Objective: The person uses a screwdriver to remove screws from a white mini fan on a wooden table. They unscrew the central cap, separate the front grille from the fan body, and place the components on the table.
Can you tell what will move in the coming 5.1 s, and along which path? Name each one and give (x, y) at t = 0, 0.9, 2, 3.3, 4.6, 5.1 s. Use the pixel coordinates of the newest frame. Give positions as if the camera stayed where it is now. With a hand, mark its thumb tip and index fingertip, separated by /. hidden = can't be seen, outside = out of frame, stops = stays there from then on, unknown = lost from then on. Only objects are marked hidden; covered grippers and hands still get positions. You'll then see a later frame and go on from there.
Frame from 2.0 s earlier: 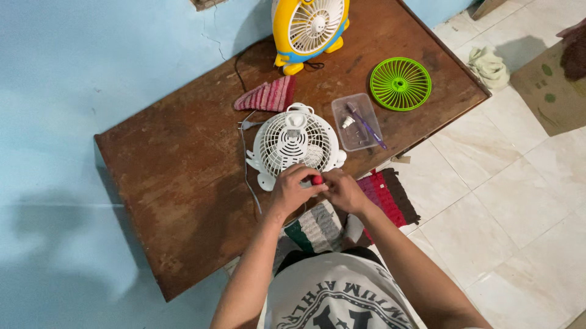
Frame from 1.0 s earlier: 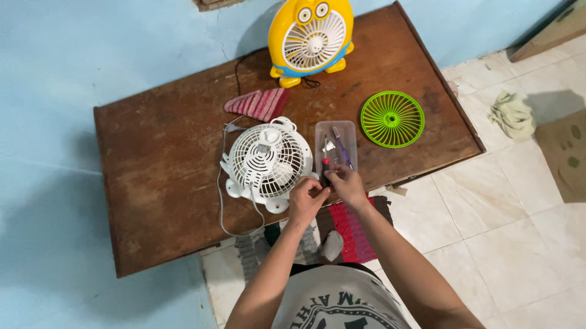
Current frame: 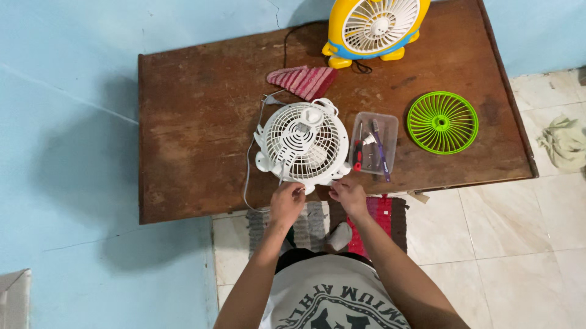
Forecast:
white mini fan body with blades: (302, 143) (279, 114) (221, 110) (233, 105) (268, 117) (261, 128)
white spoked fan front frame: hidden (317, 117) (226, 101) (252, 100) (291, 116) (282, 126)
left hand: (303, 191)/(302, 185) (292, 153)/(300, 136) (218, 141)/(209, 133) (246, 141)/(231, 120) (256, 160)/(249, 148) (263, 141)/(251, 121)
right hand: (335, 181)/(332, 182) (306, 150)/(310, 147) (218, 138)/(224, 135) (258, 133)/(258, 130) (288, 114)/(286, 111) (274, 127)/(275, 123)

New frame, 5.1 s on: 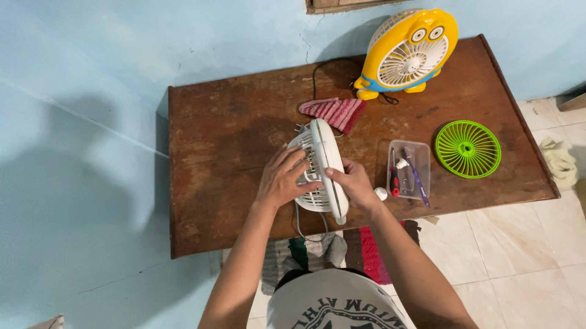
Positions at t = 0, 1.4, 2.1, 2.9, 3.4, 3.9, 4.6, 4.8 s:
white mini fan body with blades: (309, 170) (272, 174) (261, 191) (242, 176) (230, 166) (232, 165) (238, 171) (238, 171)
white spoked fan front frame: (333, 168) (359, 154) (348, 176) (330, 166) (319, 164) (323, 166) stops
left hand: (321, 185)/(307, 165) (234, 186)/(229, 174) (230, 219)/(229, 212) (237, 216)/(222, 212) (231, 204)/(216, 205) (241, 213)/(223, 205) (217, 227)/(217, 219) (222, 229)/(223, 221)
right hand: (328, 171)/(324, 165) (392, 161)/(380, 159) (389, 188)/(376, 181) (355, 196)/(346, 194) (344, 195)/(337, 208) (283, 208)/(278, 200) stops

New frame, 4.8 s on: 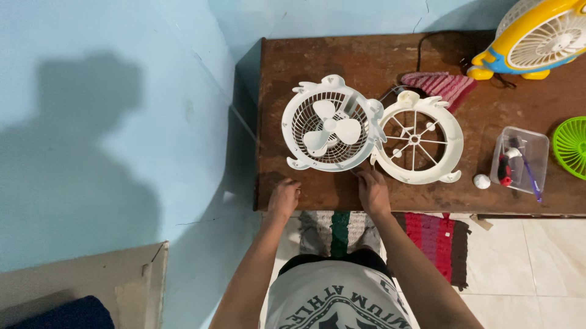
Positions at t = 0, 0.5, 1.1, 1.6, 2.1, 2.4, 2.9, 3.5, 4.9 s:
red and black screwdriver: (504, 166) (504, 166) (504, 166) (504, 166) (524, 168) (520, 178) (491, 176) (388, 179) (382, 181)
left hand: (297, 191)/(299, 183) (329, 194)/(327, 192) (436, 201)/(432, 197) (528, 190)/(519, 184) (533, 191)/(523, 173) (536, 190)/(519, 176) (497, 197)/(490, 181) (342, 180)/(341, 174) (335, 167)/(339, 163)
right hand: (362, 179)/(361, 172) (367, 185)/(366, 182) (444, 205)/(438, 199) (547, 199)/(545, 195) (561, 190)/(566, 178) (566, 187)/(574, 172) (495, 182)/(483, 172) (394, 185)/(391, 175) (385, 184)/(384, 173)

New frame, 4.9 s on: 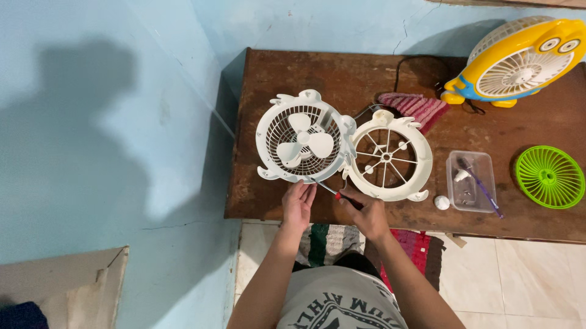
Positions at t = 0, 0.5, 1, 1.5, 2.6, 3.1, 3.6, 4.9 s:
red and black screwdriver: (341, 197) (342, 198) (342, 200) (341, 195) (340, 194) (330, 188) (322, 156) (339, 172)
right hand: (343, 201)/(343, 190) (344, 202)/(345, 191) (345, 204)/(345, 191) (344, 198)/(345, 188) (341, 198)/(343, 188) (331, 189)/(334, 187) (317, 171)/(317, 166) (326, 180)/(336, 165)

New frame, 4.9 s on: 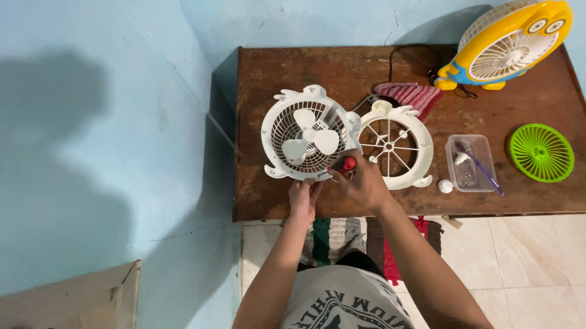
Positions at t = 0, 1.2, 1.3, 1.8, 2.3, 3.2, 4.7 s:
red and black screwdriver: (343, 166) (337, 169) (340, 170) (358, 175) (354, 159) (327, 159) (319, 158)
left hand: (311, 178)/(309, 171) (262, 169)/(272, 173) (267, 172)/(276, 178) (307, 185)/(315, 187) (272, 180)/(275, 186) (301, 156)/(294, 130) (270, 168)/(277, 164)
right hand: (333, 174)/(342, 159) (335, 166)/(343, 162) (339, 167)/(345, 164) (365, 169)/(365, 167) (360, 150)/(359, 150) (319, 163)/(323, 155) (315, 158)/(316, 158)

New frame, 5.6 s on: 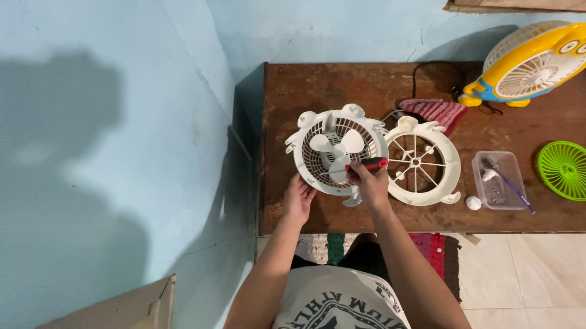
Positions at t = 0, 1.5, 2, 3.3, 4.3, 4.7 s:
red and black screwdriver: (359, 166) (366, 173) (369, 173) (372, 172) (332, 159) (331, 161)
left hand: (297, 175)/(307, 174) (305, 183)/(307, 189) (315, 190)/(323, 196) (302, 187)/(321, 188) (283, 169)/(288, 172) (283, 170)/(290, 172)
right hand: (356, 163)/(354, 163) (362, 167)/(361, 169) (365, 168)/(363, 169) (368, 170)/(365, 170) (328, 156)/(327, 157) (327, 158)/(327, 158)

